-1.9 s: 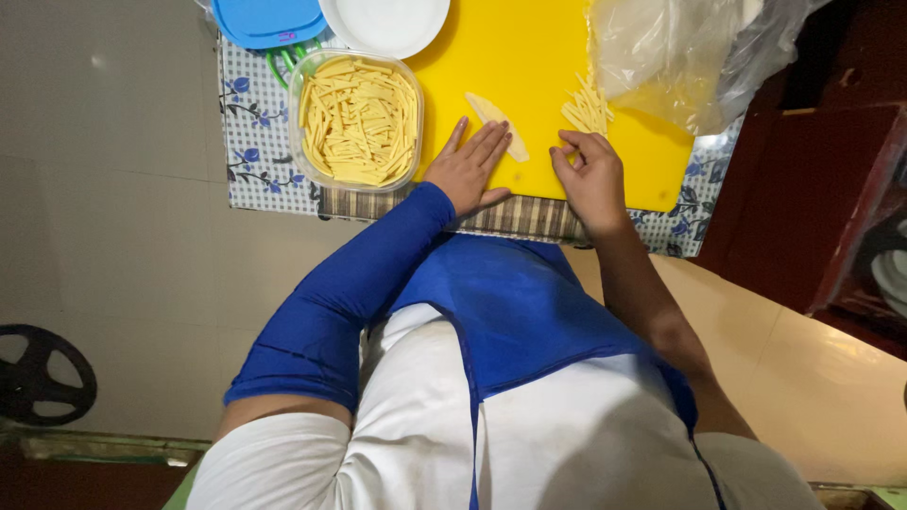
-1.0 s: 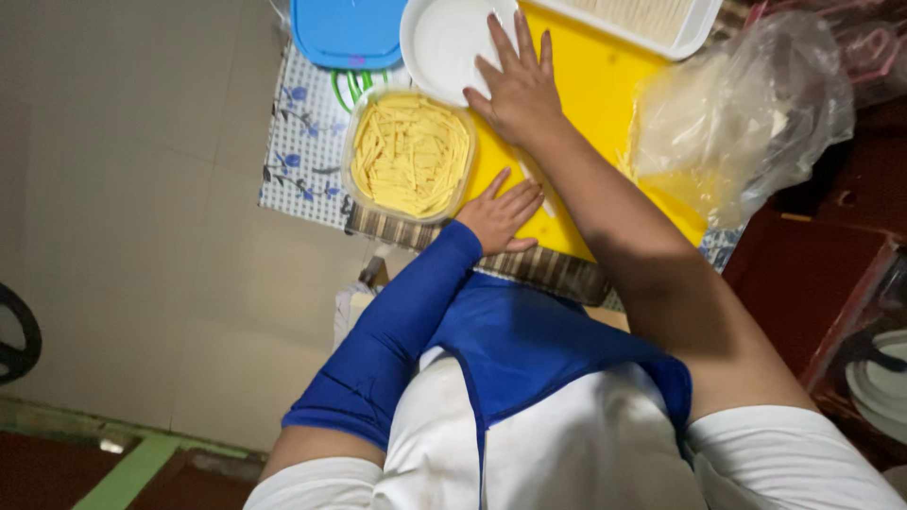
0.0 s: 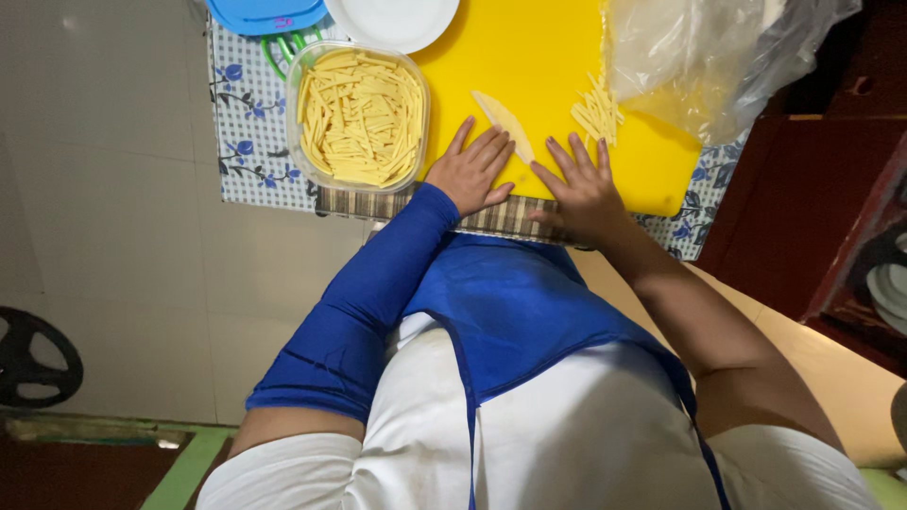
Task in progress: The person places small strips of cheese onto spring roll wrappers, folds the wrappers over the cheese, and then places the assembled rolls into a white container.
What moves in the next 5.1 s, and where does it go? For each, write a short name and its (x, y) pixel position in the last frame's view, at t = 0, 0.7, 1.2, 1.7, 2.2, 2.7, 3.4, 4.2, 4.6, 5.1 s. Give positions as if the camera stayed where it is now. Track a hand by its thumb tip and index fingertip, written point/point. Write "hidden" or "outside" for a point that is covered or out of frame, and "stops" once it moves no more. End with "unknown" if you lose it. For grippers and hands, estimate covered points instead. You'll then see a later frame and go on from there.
spring roll wrapper rolled around cheese: (503, 125) (501, 123) (507, 123) (507, 106) (512, 86) (517, 76) outside outside outside outside
left hand: (510, 185)/(508, 142) (511, 184)/(512, 141) (518, 193)/(525, 136) (528, 179)/(541, 111) (556, 150)/(572, 65) (513, 117)/(489, 33) (527, 88)/(510, 15) (525, 76)/(509, 15) (525, 76)/(508, 15) (534, 90)/(519, 26)
right hand: (529, 219)/(536, 165) (503, 178)/(507, 104) (530, 235)/(546, 189) (557, 226)/(582, 187) (586, 223)/(612, 187) (525, 90)/(538, 68) outside outside outside outside

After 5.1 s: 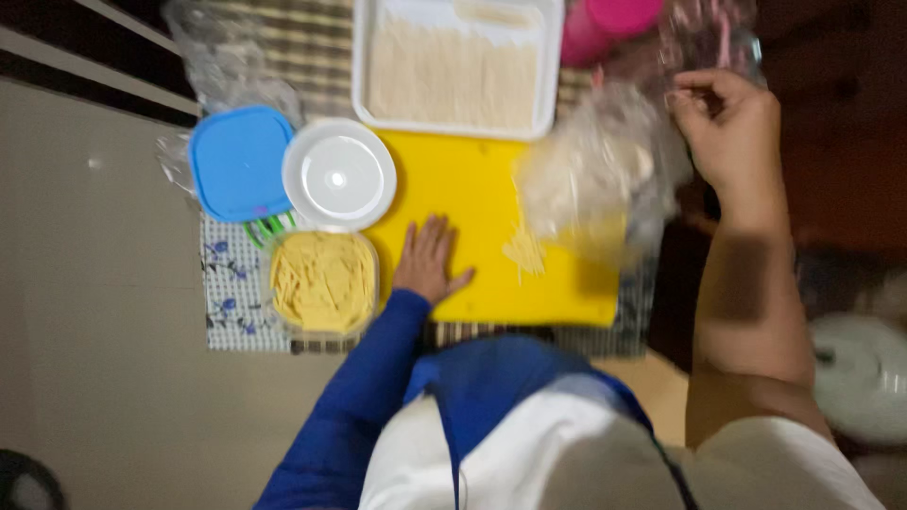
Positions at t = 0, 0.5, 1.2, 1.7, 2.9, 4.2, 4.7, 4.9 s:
spring roll wrapper: hidden (627, 174) (634, 176) (635, 163) (585, 359) (498, 358) (466, 322) (457, 315)
left hand: (471, 270)/(450, 227) (478, 276)/(465, 238) (498, 322)/(489, 292) (489, 327)/(481, 303) (562, 351)/(570, 351) (481, 341)/(472, 348) (451, 335)/(450, 328) (450, 337)/(452, 335)
right hand: (675, 96)/(674, 82) (625, 203)/(639, 181) (632, 202)/(632, 180) (650, 156)/(649, 153) (616, 328)/(605, 324) (558, 358)/(561, 322) (506, 309)/(504, 292) (541, 303)/(544, 293)

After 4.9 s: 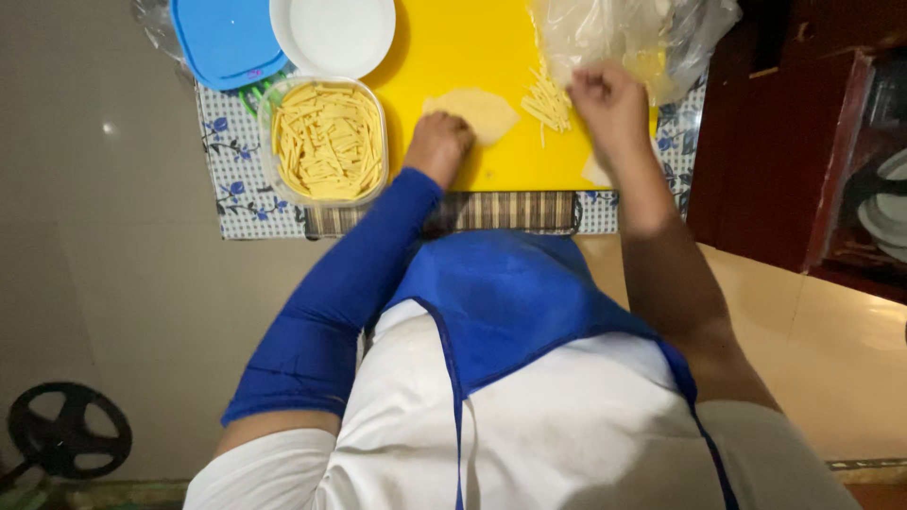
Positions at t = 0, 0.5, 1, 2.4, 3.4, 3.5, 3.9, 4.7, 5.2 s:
spring roll wrapper: (472, 115) (478, 130) (481, 131) (474, 132) (472, 132) (470, 130) (459, 136) (459, 134) (459, 125)
left hand: (465, 143)/(467, 143) (471, 171)/(473, 162) (474, 170)/(471, 136) (474, 164)/(468, 162) (469, 169)/(464, 164) (467, 168)/(460, 163) (458, 170)/(449, 169) (457, 171)/(453, 168) (460, 160)/(458, 160)
right hand: (568, 91)/(571, 80) (571, 109)/(587, 107) (565, 114)/(571, 111) (483, 164)/(490, 158) (480, 168)/(488, 160) (481, 166)/(488, 158) (471, 168)/(479, 160) stops

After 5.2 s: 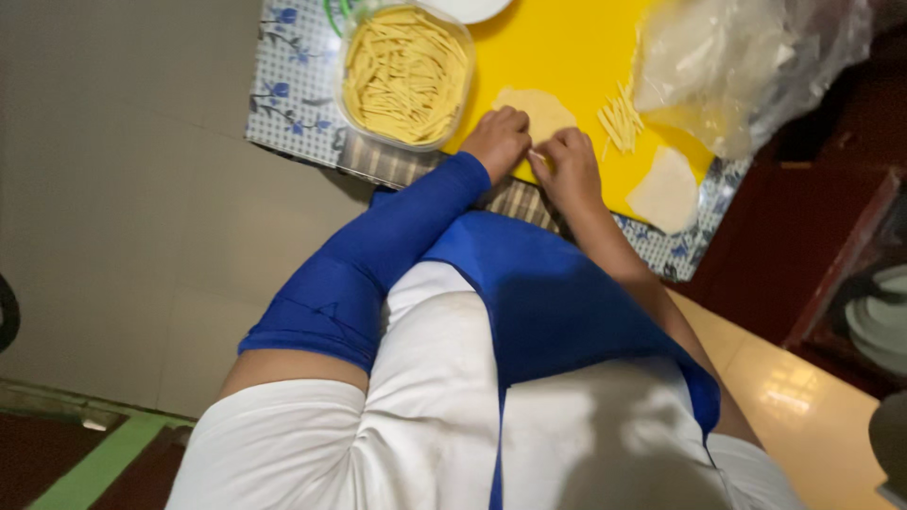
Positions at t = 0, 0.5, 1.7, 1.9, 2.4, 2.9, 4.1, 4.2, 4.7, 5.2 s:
left hand: (523, 150)/(520, 150) (523, 155)/(526, 147) (526, 150)/(520, 145) (525, 150)/(523, 142) (524, 158)/(523, 153) (528, 155)/(526, 151) (537, 206)/(540, 144) (540, 207)/(541, 143) (545, 197)/(543, 125) (543, 182)/(541, 109)
right hand: (532, 159)/(539, 152) (532, 162)/(547, 149) (536, 155)/(545, 155) (538, 155)/(547, 155) (543, 158)/(547, 149) (534, 161)/(539, 158) (588, 159)/(593, 148) (588, 160)/(592, 150) (576, 154)/(581, 141) (556, 139)/(560, 129)

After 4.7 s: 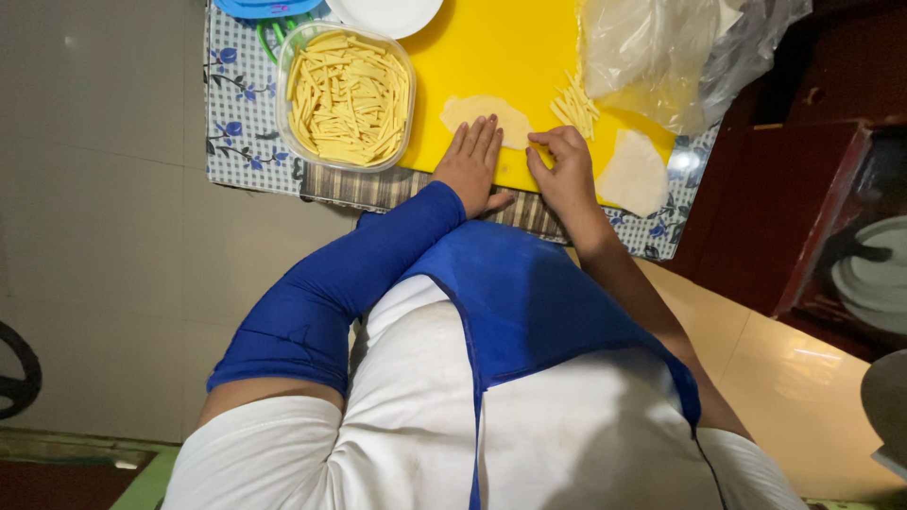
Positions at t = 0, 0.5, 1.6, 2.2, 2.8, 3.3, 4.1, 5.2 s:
spring roll wrapper: (489, 122) (477, 116) (475, 120) (490, 129) (486, 129) (481, 119) (493, 128) (512, 93)
left hand: (510, 197)/(496, 128) (505, 182)/(491, 112) (469, 184)/(477, 141) (486, 184)/(498, 130) (485, 177)/(488, 129) (487, 176)/(487, 135) (493, 174)/(497, 135) (534, 144)/(545, 71)
right hand: (530, 152)/(533, 138) (508, 140)/(510, 130) (482, 150)/(489, 144) (541, 142)/(551, 128) (388, 26)/outside (486, 137)/(481, 92) (503, 189)/(510, 138) (579, 190)/(599, 154)

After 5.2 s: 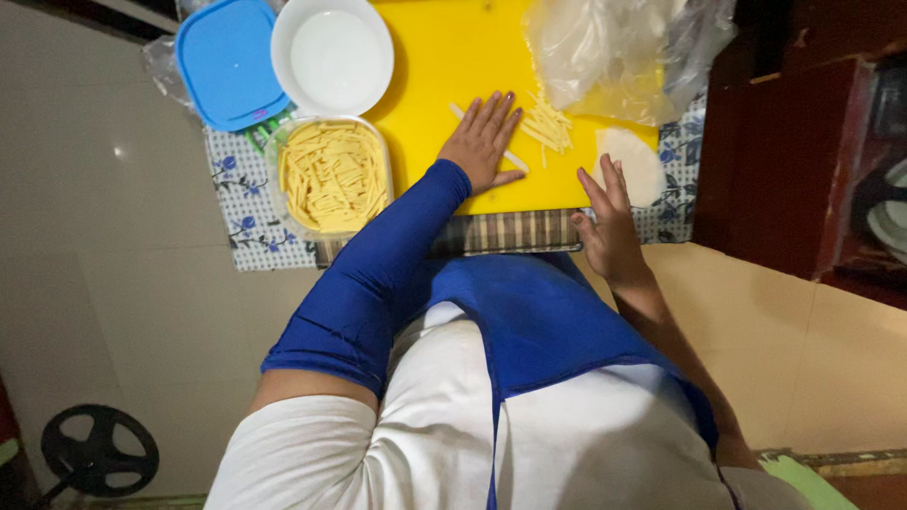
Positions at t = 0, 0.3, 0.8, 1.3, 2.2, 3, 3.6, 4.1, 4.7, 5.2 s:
spring roll wrapper: (489, 137) (484, 130) (479, 119) (472, 25) outside outside hidden hidden hidden hidden
spring roll wrapper: (633, 164) (633, 164) (633, 164) (633, 164) (633, 164) (633, 164) (633, 164) (654, 161) (642, 166) (647, 166)
left hand: (522, 176)/(515, 109) (532, 162)/(520, 86) (475, 155)/(439, 100) (478, 131)/(449, 82) (477, 118)/(451, 76) (480, 123)/(455, 82) (503, 161)/(491, 126) (515, 211)/(515, 198) (518, 221)/(520, 208) (552, 189)/(556, 183)
right hand: (571, 213)/(582, 174) (572, 209)/(579, 174) (493, 144)/(497, 119) (498, 38)/(495, 26) outside outside (693, 180)/(704, 171) (637, 199)/(651, 179) (646, 190)/(646, 183) (694, 153)/(694, 150)

